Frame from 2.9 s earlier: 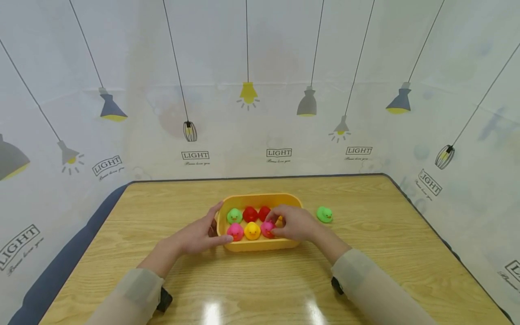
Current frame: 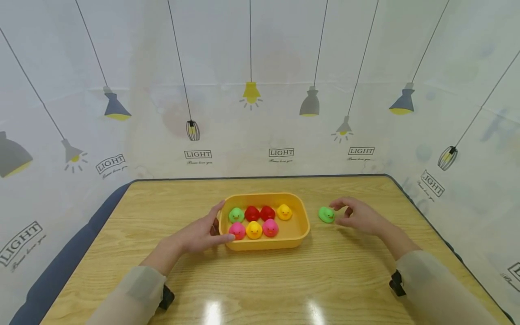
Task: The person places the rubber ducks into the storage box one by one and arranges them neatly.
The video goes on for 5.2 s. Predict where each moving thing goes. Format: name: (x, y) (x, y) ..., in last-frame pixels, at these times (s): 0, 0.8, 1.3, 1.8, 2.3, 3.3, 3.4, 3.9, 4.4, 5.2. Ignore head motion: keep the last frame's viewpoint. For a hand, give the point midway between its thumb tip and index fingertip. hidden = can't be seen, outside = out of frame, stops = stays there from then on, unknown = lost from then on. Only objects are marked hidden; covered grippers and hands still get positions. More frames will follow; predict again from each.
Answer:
green rubber duck: (327, 215) (327, 215) (327, 214) (320, 210) (304, 211) (287, 224) stops
right hand: (330, 211) (326, 212) (326, 211) (320, 209) (305, 210) (288, 220) stops

